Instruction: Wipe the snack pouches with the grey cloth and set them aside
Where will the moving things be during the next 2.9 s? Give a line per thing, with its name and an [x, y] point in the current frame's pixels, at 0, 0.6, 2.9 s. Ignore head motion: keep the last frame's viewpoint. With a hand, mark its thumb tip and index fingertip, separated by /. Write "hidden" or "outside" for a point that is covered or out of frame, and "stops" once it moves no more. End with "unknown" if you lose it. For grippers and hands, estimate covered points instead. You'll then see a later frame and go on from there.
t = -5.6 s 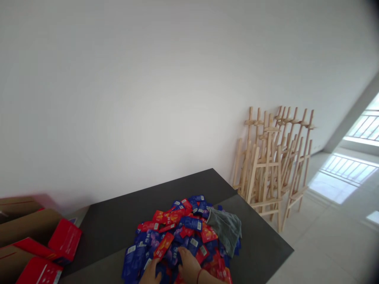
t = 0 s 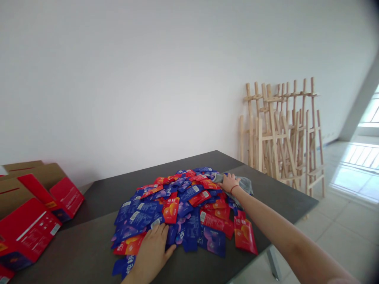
grey cloth: [240, 185] [201, 178] [188, 257]
blue snack pouch: [176, 234] [176, 234] [171, 267]
left hand: [172, 244]/[169, 227] [163, 243]/[172, 229] outside/[169, 275]
right hand: [217, 182]/[222, 176] [201, 166]/[195, 159] [174, 232]/[170, 227]

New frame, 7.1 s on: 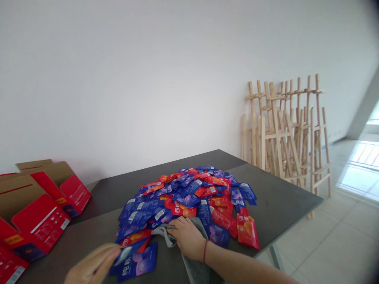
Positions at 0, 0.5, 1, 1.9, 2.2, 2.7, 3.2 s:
blue snack pouch: [139, 263] [139, 263] [151, 262] [172, 260] [171, 259] [171, 256] [170, 260]
right hand: [175, 240]/[166, 233] [173, 238]/[166, 233] [173, 229]/[166, 225] [170, 244]/[169, 236] [174, 265]/[174, 257] [170, 233]/[171, 231] [168, 257]/[160, 257]

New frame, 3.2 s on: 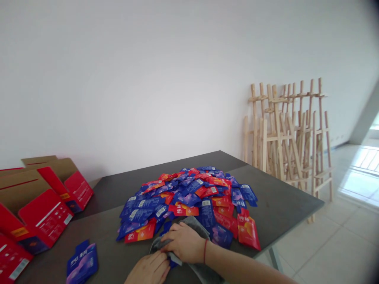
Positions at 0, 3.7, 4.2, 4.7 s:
blue snack pouch: [171, 257] hidden hidden [83, 258]
right hand: [168, 255]/[161, 254] [173, 236]/[171, 235] stops

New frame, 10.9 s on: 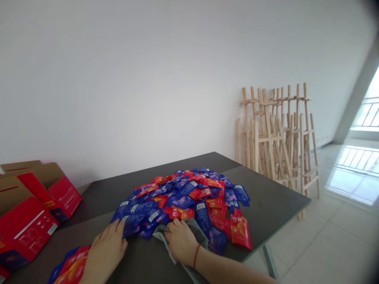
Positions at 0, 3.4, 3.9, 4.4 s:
grey cloth: [186, 245] [193, 253] [194, 248] [193, 248]
blue snack pouch: [130, 226] [122, 254] stops
right hand: [167, 242]/[167, 239] [170, 268]/[161, 270] [170, 243]/[164, 238] [167, 242]/[164, 237]

